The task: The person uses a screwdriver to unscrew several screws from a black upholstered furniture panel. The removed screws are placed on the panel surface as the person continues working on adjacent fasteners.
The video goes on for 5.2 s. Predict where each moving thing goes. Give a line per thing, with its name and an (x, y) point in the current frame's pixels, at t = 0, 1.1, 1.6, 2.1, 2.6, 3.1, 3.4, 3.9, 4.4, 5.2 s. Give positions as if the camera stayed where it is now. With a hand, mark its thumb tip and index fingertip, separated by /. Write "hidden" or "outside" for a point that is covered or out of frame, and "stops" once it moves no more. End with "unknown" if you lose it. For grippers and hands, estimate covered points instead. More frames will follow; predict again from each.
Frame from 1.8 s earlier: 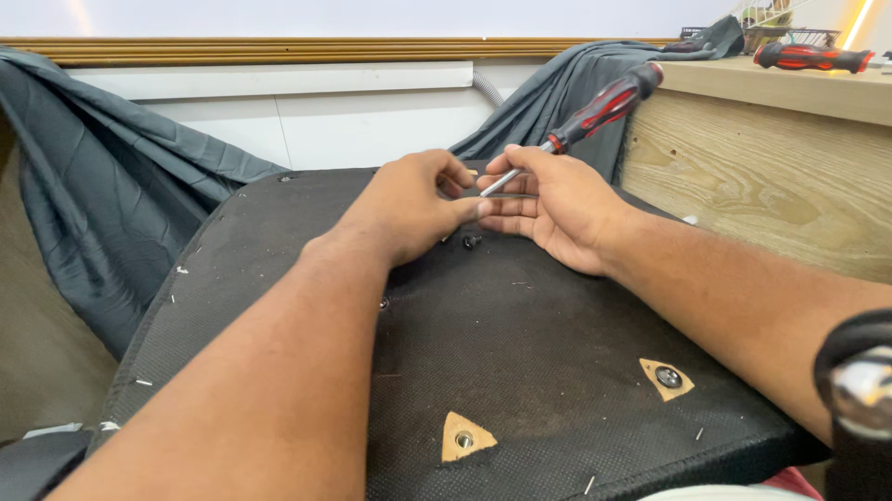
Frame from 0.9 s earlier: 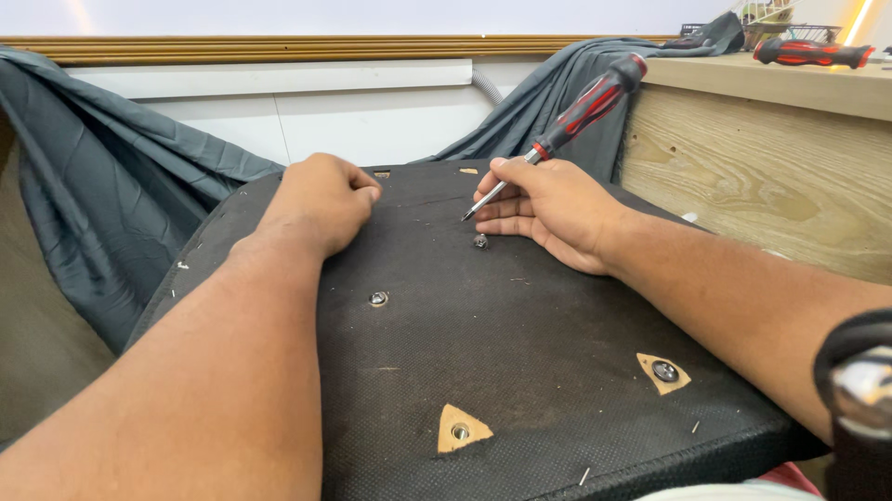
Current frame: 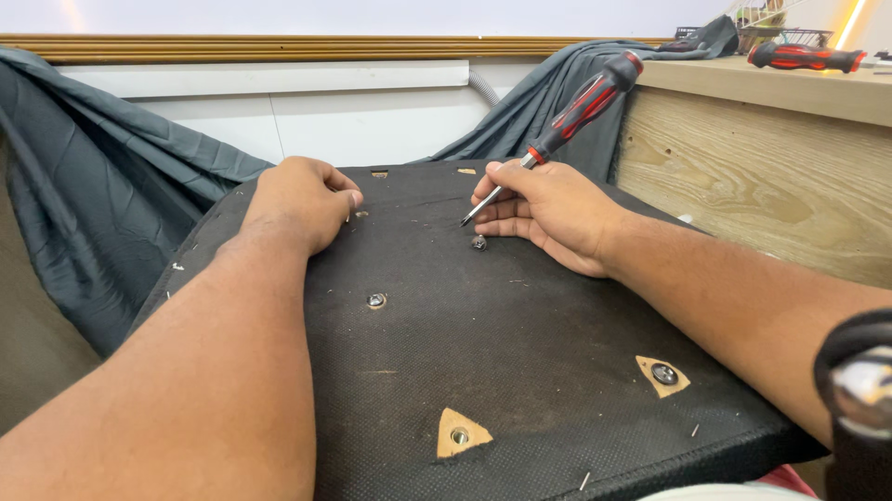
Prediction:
small dark metal screw: (347, 218) (365, 212) hidden hidden hidden hidden hidden hidden hidden hidden
left hand: (354, 199)/(353, 198) (356, 196)/(355, 194) (364, 196)/(369, 191) (364, 198)/(371, 193) (360, 200)/(370, 193) (361, 196)/(369, 186) (360, 199)/(372, 195) (362, 199)/(356, 186) (364, 205)/(372, 200) (359, 207)/(368, 189)

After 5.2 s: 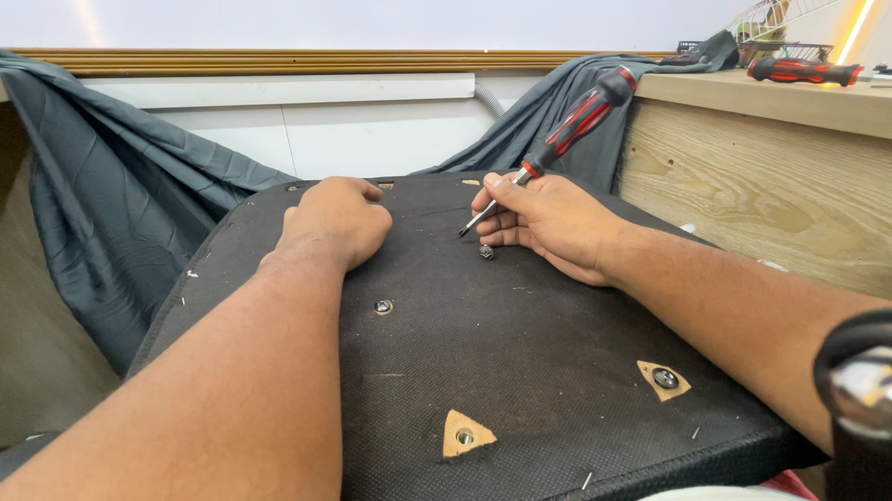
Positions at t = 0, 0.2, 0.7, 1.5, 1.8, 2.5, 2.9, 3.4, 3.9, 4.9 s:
left hand: (364, 218)/(374, 201) (366, 214)/(371, 207) (367, 216)/(380, 213) (373, 221)/(382, 208) (367, 218)/(373, 207) (362, 227)/(387, 221) (360, 232)/(383, 212) (359, 227)/(366, 215) (360, 229)/(381, 220) (361, 231)/(379, 217)

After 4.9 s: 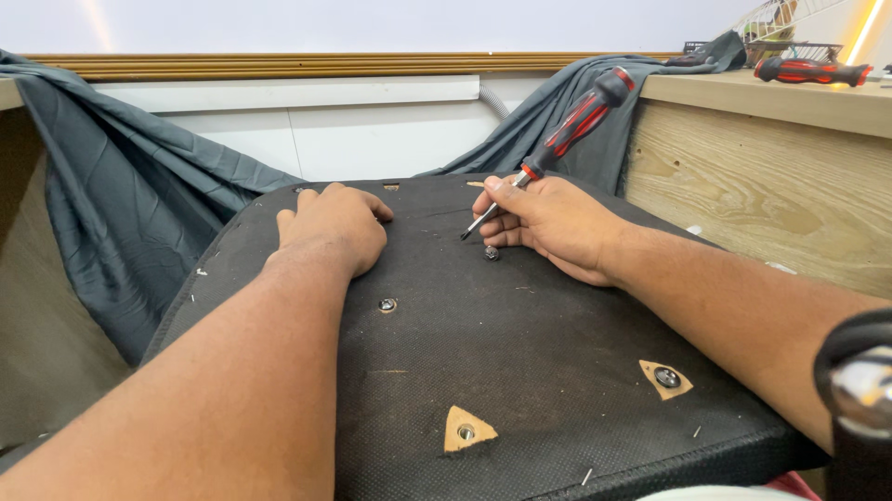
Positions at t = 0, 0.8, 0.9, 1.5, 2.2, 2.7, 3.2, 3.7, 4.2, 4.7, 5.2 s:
red and black screwdriver: (549, 152) (550, 150) (551, 148) (450, 116) (365, 123) (370, 116) (366, 120) (351, 122) (344, 121) (362, 119) (371, 120)
left hand: (365, 231)/(383, 216) (399, 228)/(415, 210) (454, 226)/(452, 215) (438, 183)/(437, 182) (381, 184)/(375, 192) (385, 180)/(378, 189) (379, 189)/(377, 192) (374, 180)/(363, 185) (366, 178)/(353, 168) (378, 175)/(376, 178) (375, 177)/(380, 176)
right hand: (493, 178)/(481, 215) (494, 176)/(481, 215) (494, 174)/(478, 212) (471, 215)/(474, 206) (463, 226)/(467, 239) stops

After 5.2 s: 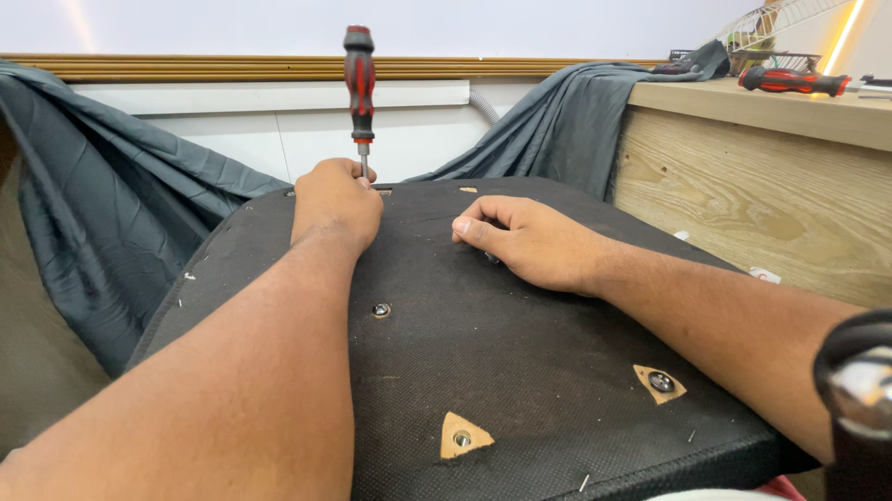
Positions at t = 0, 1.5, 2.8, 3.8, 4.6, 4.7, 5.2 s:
red and black screwdriver: (362, 124) (364, 125) (362, 128) (528, 173) stops
left hand: (367, 180)/(372, 180) (365, 177)/(352, 168) (367, 179)/(371, 176) (338, 227)/(334, 220) (346, 244)/(351, 236) (348, 244)/(353, 236) (356, 246)/(344, 222)
right hand: (459, 224)/(462, 244) (460, 239)/(462, 247) (459, 239)/(460, 243) (510, 156)/(500, 199) (502, 166)/(492, 209) stops

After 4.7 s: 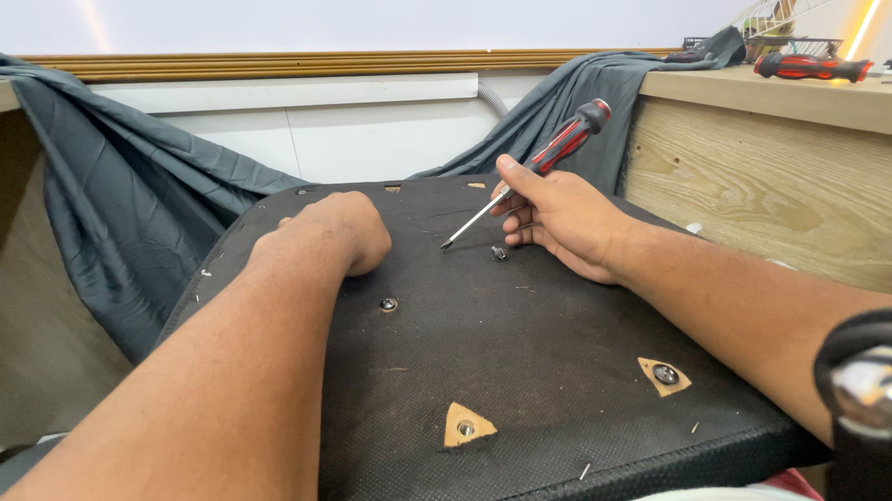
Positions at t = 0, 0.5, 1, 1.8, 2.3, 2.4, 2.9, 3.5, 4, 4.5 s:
red and black screwdriver: (530, 171) (530, 170) (531, 170) (534, 167) (533, 167) (532, 168) (537, 163) (386, 106) (329, 122) (355, 122)
small dark metal screw: hidden hidden hidden hidden hidden hidden hidden (404, 211) (372, 218) (374, 219)
left hand: (355, 238)/(360, 230) (363, 240)/(351, 217) (362, 232)/(360, 230) (398, 242)/(386, 236) (406, 248)/(391, 244) (406, 248)/(395, 245) (432, 229)/(407, 213) (401, 166)/(402, 165) (355, 174)/(361, 176) (371, 179)/(360, 182)
right hand: (507, 158)/(497, 204) (505, 157)/(496, 200) (505, 160)/(497, 203) (512, 154)/(500, 197) (509, 156)/(500, 199) (508, 157)/(499, 200) (512, 152)/(500, 195) (483, 179)/(477, 201) (468, 225)/(472, 238) (468, 224)/(470, 238)

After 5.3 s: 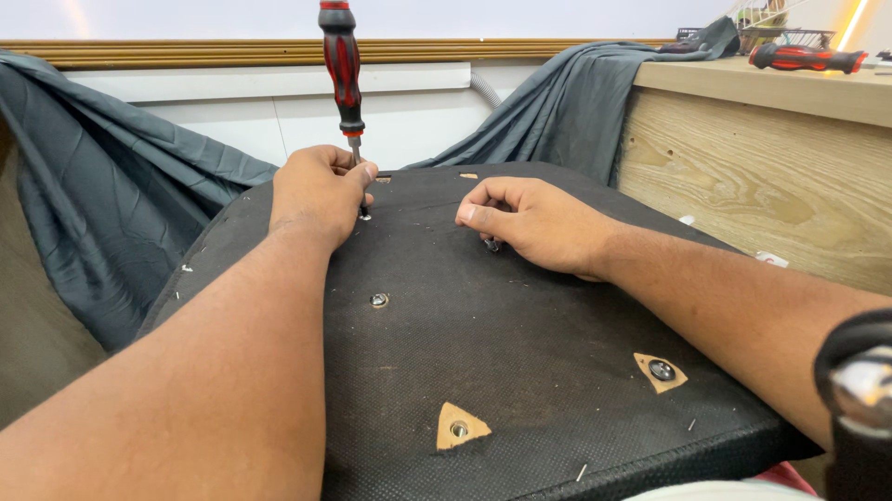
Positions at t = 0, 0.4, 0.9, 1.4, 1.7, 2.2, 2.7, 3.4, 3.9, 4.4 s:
red and black screwdriver: (350, 109) (349, 110) (367, 112) (347, 112) (340, 112) (340, 114) (359, 112) (317, 100) (448, 151) (537, 171)
black round-head screw: (493, 245) (493, 245) (493, 245) (493, 245) (493, 245) (493, 245) (493, 245) (512, 249) (524, 252) (538, 252)
left hand: (370, 170)/(365, 178) (361, 177)/(352, 166) (375, 167)/(364, 172) (364, 158)/(366, 170) (368, 171)/(350, 166) (363, 168)/(374, 178) (369, 173)/(368, 178) (346, 146)/(355, 160) (427, 165)/(439, 188) (513, 235)/(505, 208)
right hand: (460, 213)/(465, 228) (463, 213)/(463, 217) (464, 214)/(462, 214) (463, 214)/(465, 219) (462, 214)/(463, 220) (463, 218)/(464, 228) (465, 226)/(466, 231) (467, 236)/(467, 234) (494, 234)/(497, 228) (538, 148)/(525, 163)

